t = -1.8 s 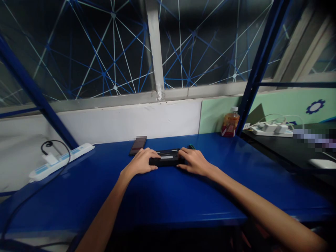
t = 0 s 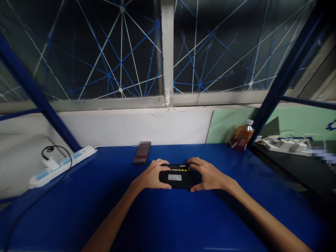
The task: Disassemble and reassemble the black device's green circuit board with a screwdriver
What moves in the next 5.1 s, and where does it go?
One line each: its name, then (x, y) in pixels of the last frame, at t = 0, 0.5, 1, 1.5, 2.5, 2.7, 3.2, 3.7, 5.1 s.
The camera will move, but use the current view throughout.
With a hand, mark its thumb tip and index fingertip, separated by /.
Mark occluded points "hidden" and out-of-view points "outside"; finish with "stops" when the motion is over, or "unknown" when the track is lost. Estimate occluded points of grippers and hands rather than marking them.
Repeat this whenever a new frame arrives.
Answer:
left hand: (171, 191)/(172, 172) (164, 191)/(166, 171) (165, 191)/(165, 171) (164, 191)/(164, 171) (165, 190)/(164, 172) (165, 189)/(164, 172) (166, 190)/(165, 173) (165, 191)/(165, 172) (165, 189)/(166, 170)

